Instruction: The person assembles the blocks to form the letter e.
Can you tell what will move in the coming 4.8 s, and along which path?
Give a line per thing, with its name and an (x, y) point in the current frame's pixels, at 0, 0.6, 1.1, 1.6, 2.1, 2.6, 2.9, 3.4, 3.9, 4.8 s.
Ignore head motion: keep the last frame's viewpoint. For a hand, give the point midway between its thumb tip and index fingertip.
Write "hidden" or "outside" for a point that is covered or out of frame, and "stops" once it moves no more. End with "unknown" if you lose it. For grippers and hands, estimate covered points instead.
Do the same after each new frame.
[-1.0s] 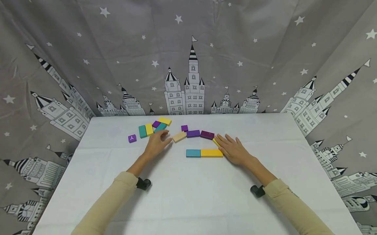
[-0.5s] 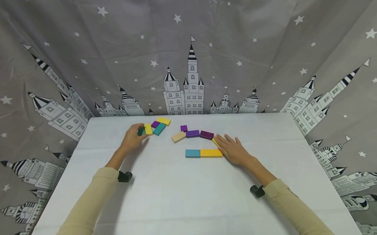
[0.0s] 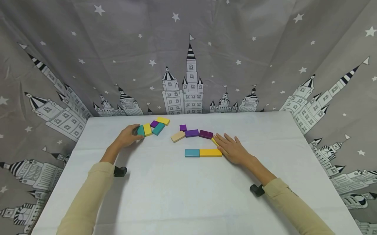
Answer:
teal rectangular block: (141, 131) (146, 131) (167, 144) (174, 149) stops
left hand: (134, 130) (141, 131) (161, 144) (168, 149) (169, 148) (169, 148) (169, 148) (168, 149) (147, 141) (122, 140)

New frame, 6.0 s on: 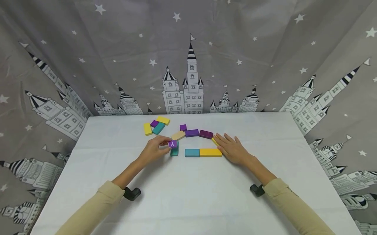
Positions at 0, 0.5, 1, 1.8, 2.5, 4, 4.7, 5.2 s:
purple cube with letter Y: (173, 144) (180, 148) (181, 150) stops
left hand: (165, 144) (172, 148) (173, 150) (173, 151) (173, 151) (156, 136) (139, 129) (140, 129)

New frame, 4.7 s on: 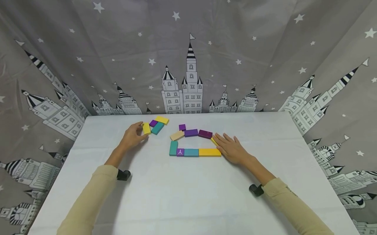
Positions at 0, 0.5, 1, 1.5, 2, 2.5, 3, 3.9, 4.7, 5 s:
yellow rectangular block: (147, 129) (147, 129) (146, 131) (154, 142) (168, 156) (174, 163) stops
left hand: (138, 128) (139, 129) (138, 131) (146, 142) (160, 157) (166, 163) (166, 164) (166, 164) (156, 146) (151, 132)

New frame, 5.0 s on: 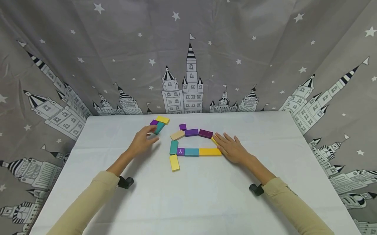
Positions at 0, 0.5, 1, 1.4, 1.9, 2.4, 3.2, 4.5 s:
teal rectangular block: (159, 128) (159, 127) (162, 131) (162, 133) (161, 138) (166, 154) (179, 175) (182, 177)
left hand: (151, 132) (153, 127) (156, 130) (157, 132) (154, 137) (159, 155) (172, 175) (176, 178)

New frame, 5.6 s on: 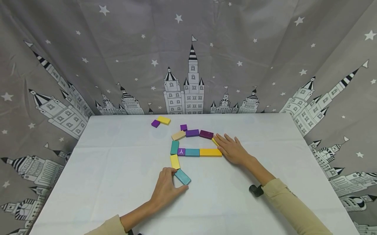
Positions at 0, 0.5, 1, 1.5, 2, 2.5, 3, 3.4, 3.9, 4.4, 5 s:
yellow rectangular block: (164, 120) (164, 120) (164, 120) (164, 120) (165, 120) (167, 118) (172, 122) (179, 134) (191, 156) (199, 176) (199, 181)
left hand: (175, 178) (167, 159) (157, 128) (154, 118) (156, 119) (158, 118) (163, 122) (171, 135) (183, 157) (190, 176) (191, 182)

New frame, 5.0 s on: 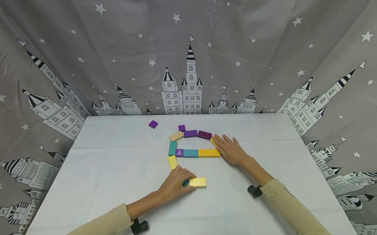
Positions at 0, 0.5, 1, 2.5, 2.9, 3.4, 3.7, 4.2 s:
left hand: (189, 183) (189, 183) (187, 183) (187, 185) (187, 185) (186, 182) (182, 168) (174, 140)

